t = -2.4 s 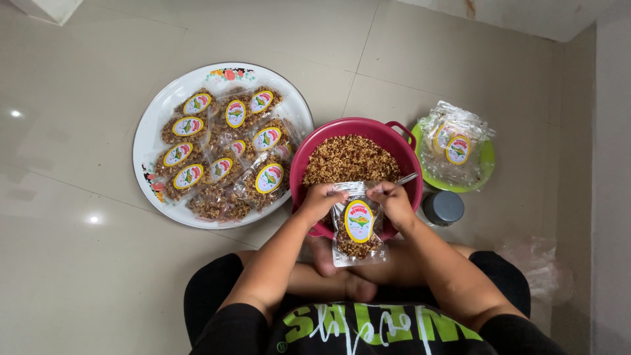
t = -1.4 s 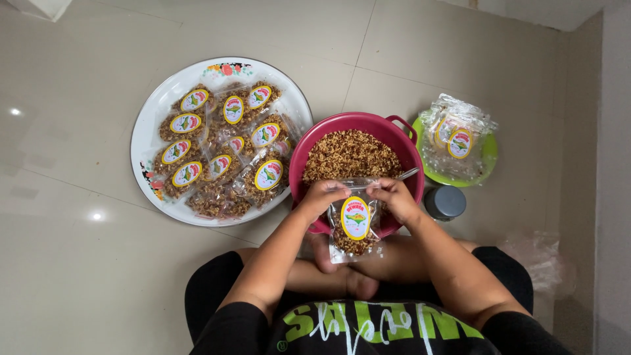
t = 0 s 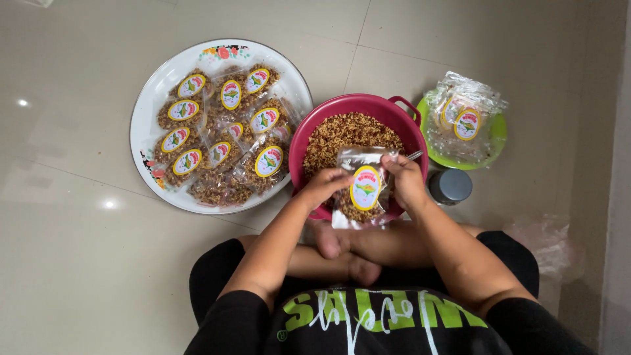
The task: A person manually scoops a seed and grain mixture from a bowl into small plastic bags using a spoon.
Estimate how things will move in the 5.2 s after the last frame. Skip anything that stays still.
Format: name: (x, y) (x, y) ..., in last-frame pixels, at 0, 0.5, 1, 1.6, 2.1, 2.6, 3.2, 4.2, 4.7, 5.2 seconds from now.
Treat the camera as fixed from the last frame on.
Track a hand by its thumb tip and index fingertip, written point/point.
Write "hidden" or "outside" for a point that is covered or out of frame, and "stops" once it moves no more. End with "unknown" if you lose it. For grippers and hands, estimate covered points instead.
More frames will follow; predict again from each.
filled clear zip bag with yellow oval label: (364, 188) (357, 160) (353, 161) (357, 168) (359, 173) (358, 183) (358, 189) (356, 199) (357, 181) (357, 170)
left hand: (356, 179)/(356, 181) (360, 179)/(357, 173) (357, 191)/(354, 179) (357, 191)/(357, 183) (361, 184)/(357, 181) (362, 188)/(357, 183) (372, 183)/(356, 190) (359, 181)/(357, 175) (365, 186)/(352, 171) (356, 186)/(354, 173)
right hand: (380, 157)/(377, 160) (346, 183)/(351, 179) (354, 186)/(358, 180) (353, 184)/(355, 179) (350, 186)/(355, 184) (349, 184)/(352, 185) (352, 178)/(354, 185) (355, 177)/(356, 179) (351, 173)/(355, 179) (357, 164)/(356, 177)

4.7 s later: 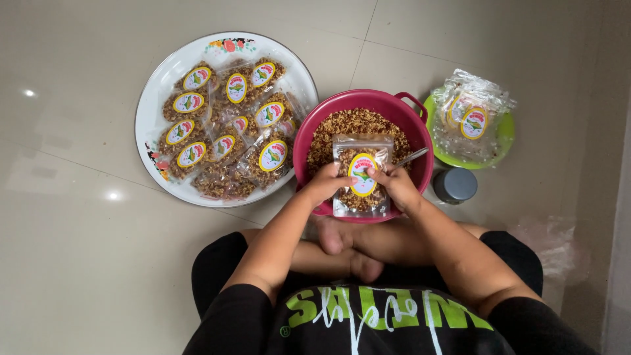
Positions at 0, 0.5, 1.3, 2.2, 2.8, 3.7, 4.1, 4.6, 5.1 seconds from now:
filled clear zip bag with yellow oval label: (362, 176) (363, 165) (362, 154) (361, 167) (360, 175) (361, 186) (363, 191) (366, 184) (367, 174)
left hand: (370, 181)/(357, 166) (361, 181)/(359, 168) (363, 181)/(356, 163) (363, 180)/(360, 172) (367, 176)/(362, 178) (365, 174)/(363, 172) (366, 175)/(364, 170) (373, 185)/(364, 176) (373, 185)/(364, 165)
right hand: (356, 168)/(360, 174) (362, 159)/(361, 172) (359, 182)/(362, 174) (353, 180)/(357, 180) (357, 171)/(358, 177) (357, 173)/(359, 178) (359, 171)/(360, 174) (369, 158)/(365, 167) (365, 159)/(365, 167)

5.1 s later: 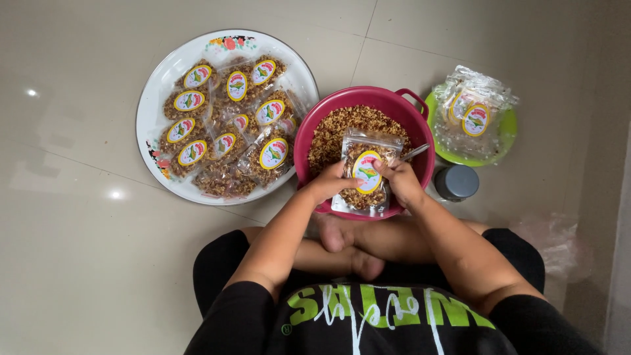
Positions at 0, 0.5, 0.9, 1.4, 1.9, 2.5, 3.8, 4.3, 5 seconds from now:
filled clear zip bag with yellow oval label: (367, 173) (364, 158) (361, 148) (349, 128) (241, 111) (219, 108) (229, 102) stops
clear zip bag with yellow oval label: (475, 120) (475, 120) (475, 120) (475, 120) (475, 120) (475, 120) (474, 124) (479, 111) (340, 181)
left hand: (373, 183)/(364, 164) (369, 177)/(350, 146) (361, 171)/(343, 144) (351, 160)/(340, 135) (255, 134)/(235, 118) (234, 120)/(216, 122) (363, 230)/(368, 200) (372, 192)/(373, 170) (305, 164)/(361, 159)
right hand: (365, 157)/(365, 166) (359, 167)/(363, 172) (359, 173)/(363, 168) (382, 156)/(370, 168) (353, 202)/(353, 197) (346, 209)/(347, 201) (451, 147)/(457, 134) (467, 130)/(465, 117) (337, 232)/(341, 205)

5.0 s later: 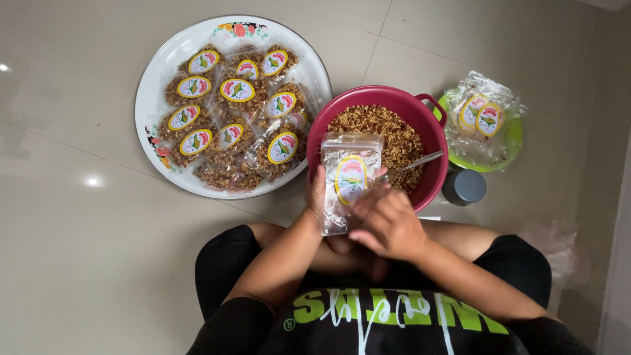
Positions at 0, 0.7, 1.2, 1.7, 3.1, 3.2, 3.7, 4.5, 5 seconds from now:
clear zip bag with yellow oval label: (350, 182) (363, 201) (362, 201) (363, 202) (390, 204) (389, 210) (381, 225) (345, 176) (342, 169)
metal spoon: (411, 166) (411, 166) (411, 166) (411, 166) (411, 166) (411, 166) (411, 166) (399, 174) (395, 154)
left hand: (315, 162)/(372, 161) (343, 177)/(388, 191) (341, 176)/(390, 191) (342, 177)/(391, 192) (369, 221)/(397, 189) (368, 216)/(395, 190) (378, 207)/(410, 199) (321, 148)/(352, 147) (306, 147)/(351, 149)
right hand: (348, 235)/(354, 207) (373, 182)/(385, 154) (376, 181)/(383, 157) (380, 178)/(387, 159) (425, 202)/(428, 205) (428, 209)/(434, 216) (412, 230)/(421, 239) (413, 176)/(409, 167) (374, 189)/(368, 185)

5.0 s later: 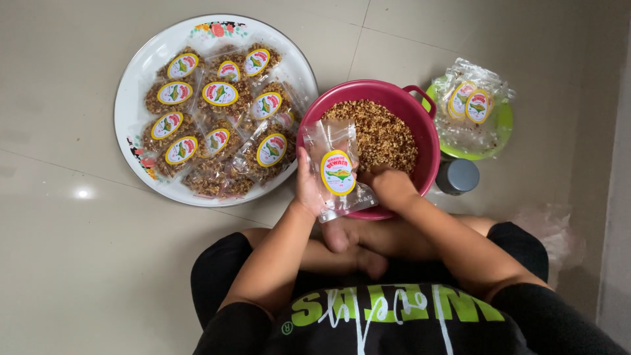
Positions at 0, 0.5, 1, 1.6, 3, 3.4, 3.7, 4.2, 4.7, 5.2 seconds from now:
clear zip bag with yellow oval label: (337, 170) (342, 170) (344, 172) (347, 176) (356, 187) stops
metal spoon: (389, 149) (384, 126) (391, 139) (400, 155) (398, 147) (397, 148) (396, 147) (402, 143) (408, 152) (385, 176)
left hand: (299, 148)/(345, 147) (305, 150)/(349, 149) (310, 152)/(348, 148) (314, 152)/(350, 149) (328, 157)/(369, 166) (328, 155)/(366, 163) (326, 156)/(363, 163) (325, 158)/(367, 158) (317, 157)/(361, 162) (319, 153)/(363, 160)
right hand: (371, 186)/(365, 182) (396, 140)/(394, 132) (385, 150)/(386, 145) (417, 170)/(411, 156) (409, 153)/(410, 144) (411, 154)/(414, 150) (412, 154)/(410, 146) (418, 142)/(421, 148) (418, 151)/(422, 152) (381, 176)/(379, 170)

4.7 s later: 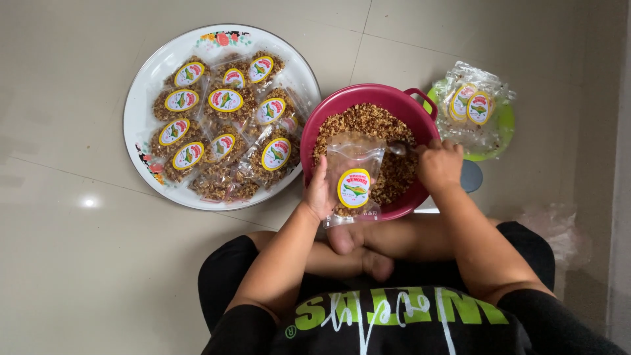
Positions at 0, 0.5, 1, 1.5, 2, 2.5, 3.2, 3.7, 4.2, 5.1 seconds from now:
metal spoon: (409, 151) (387, 173) (412, 133) (397, 142) (397, 142) (394, 141) (408, 139) (387, 173) (397, 142) (397, 143)
right hand: (420, 152)/(423, 153) (383, 176)/(381, 171) (424, 147)/(423, 135) (413, 154)/(412, 143) (415, 152)/(411, 144) (413, 148)/(417, 154) (423, 141)/(419, 142) (395, 175)/(398, 177) (409, 154)/(406, 146) (412, 155)/(409, 145)

